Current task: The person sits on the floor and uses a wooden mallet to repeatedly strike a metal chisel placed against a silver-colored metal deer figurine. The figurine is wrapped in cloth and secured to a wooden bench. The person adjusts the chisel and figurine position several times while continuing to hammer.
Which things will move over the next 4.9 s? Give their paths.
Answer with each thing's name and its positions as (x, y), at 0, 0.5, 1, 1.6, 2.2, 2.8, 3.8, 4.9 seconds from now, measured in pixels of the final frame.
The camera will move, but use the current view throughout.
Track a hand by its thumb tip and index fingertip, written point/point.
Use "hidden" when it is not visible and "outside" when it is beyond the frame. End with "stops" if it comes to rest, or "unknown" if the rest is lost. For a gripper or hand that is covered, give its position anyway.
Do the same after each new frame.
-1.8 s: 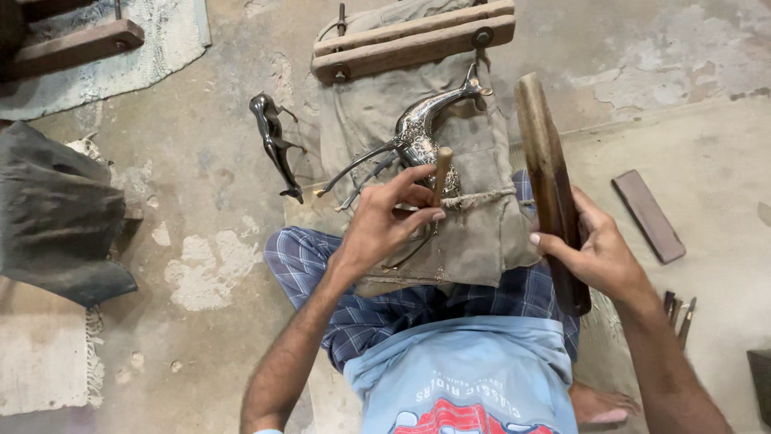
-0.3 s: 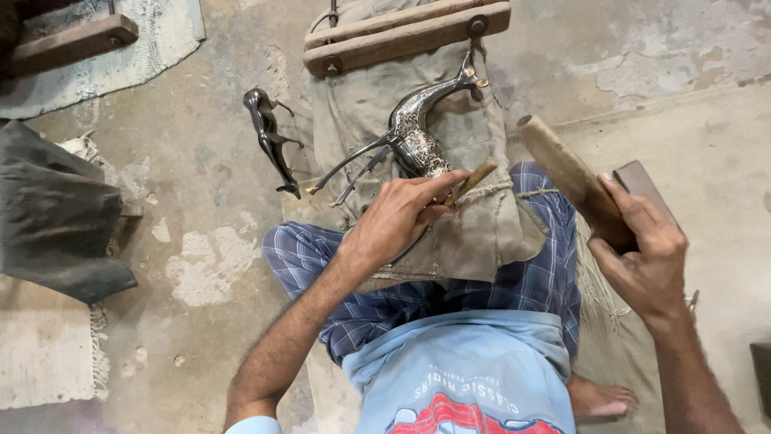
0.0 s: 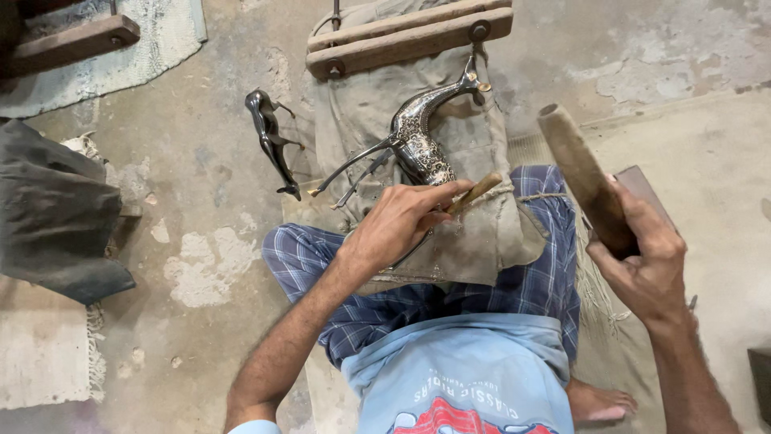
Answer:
wooden mallet stick: (590, 183) (586, 193) (574, 202) (563, 201) (513, 202) (633, 170) (633, 90) (605, 139)
metal chisel: (473, 194) (472, 197) (471, 197) (454, 192) (440, 219) (460, 135) (472, 148) (474, 151)
engraved silver deer figurine: (417, 146) (417, 146) (417, 146) (417, 146) (417, 146) (426, 156) (419, 163) (407, 162)
left hand: (450, 222)/(470, 178) (448, 224)/(467, 181) (448, 229)/(467, 182) (440, 222)/(447, 177) (454, 254)/(443, 208) (457, 174)/(458, 120) (458, 182)/(470, 131) (459, 186)/(475, 142)
right hand: (587, 241)/(600, 185) (586, 251)/(596, 191) (593, 252)/(597, 193) (582, 253)/(587, 195) (516, 246)/(504, 199) (512, 226)/(528, 202) (648, 155)/(655, 92) (671, 185)/(653, 103)

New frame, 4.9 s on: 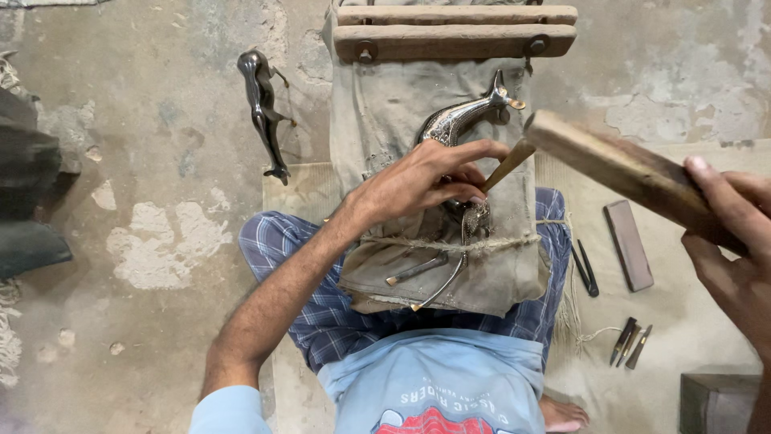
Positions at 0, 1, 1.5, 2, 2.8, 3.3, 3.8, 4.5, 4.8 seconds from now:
wooden mallet stick: (638, 178) (631, 191) (632, 196) (629, 198) (672, 188) (665, 191) (685, 184) (632, 194) (674, 179)
right hand: (687, 234)/(704, 158) (676, 239)/(690, 179) (660, 247)/(690, 189) (660, 244)/(685, 190) (651, 245)/(678, 200) (653, 248)/(670, 201) (654, 233)/(690, 194) (660, 237)/(687, 186) (660, 232)/(691, 193)

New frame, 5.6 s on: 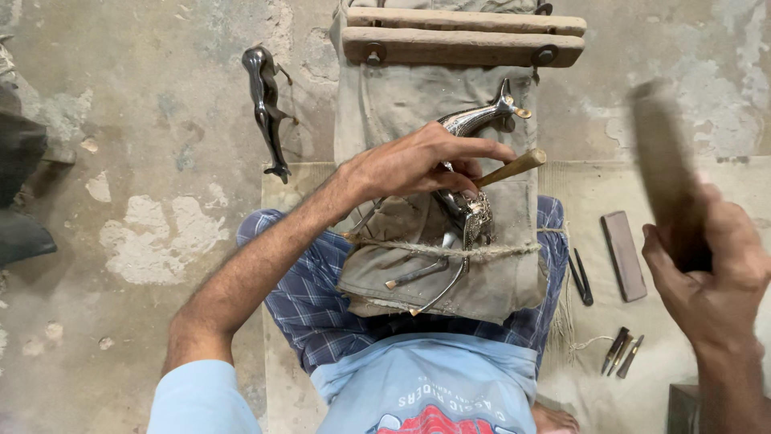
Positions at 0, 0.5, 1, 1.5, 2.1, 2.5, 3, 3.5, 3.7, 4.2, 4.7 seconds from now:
wooden mallet stick: (670, 178) (664, 175) (657, 178) (665, 173) (620, 184) (678, 163) (668, 167) (682, 159) (676, 164) (670, 171) (671, 167)
left hand: (474, 190)/(516, 149) (473, 193)/(514, 152) (469, 193)/(510, 153) (471, 195)/(508, 152) (469, 195)/(503, 151) (468, 193)/(506, 153) (468, 191)/(504, 149) (466, 189)/(504, 149) (465, 189)/(501, 150) (463, 186)/(502, 148) (460, 181)/(499, 145)
right hand: (654, 240)/(676, 195) (653, 238)/(670, 184) (655, 237)/(671, 184) (658, 241)/(673, 189) (665, 240)/(681, 178) (659, 241)/(684, 176) (655, 239)/(673, 179) (658, 240)/(687, 176) (652, 226)/(684, 182) (649, 224)/(675, 186) (652, 224)/(681, 177)

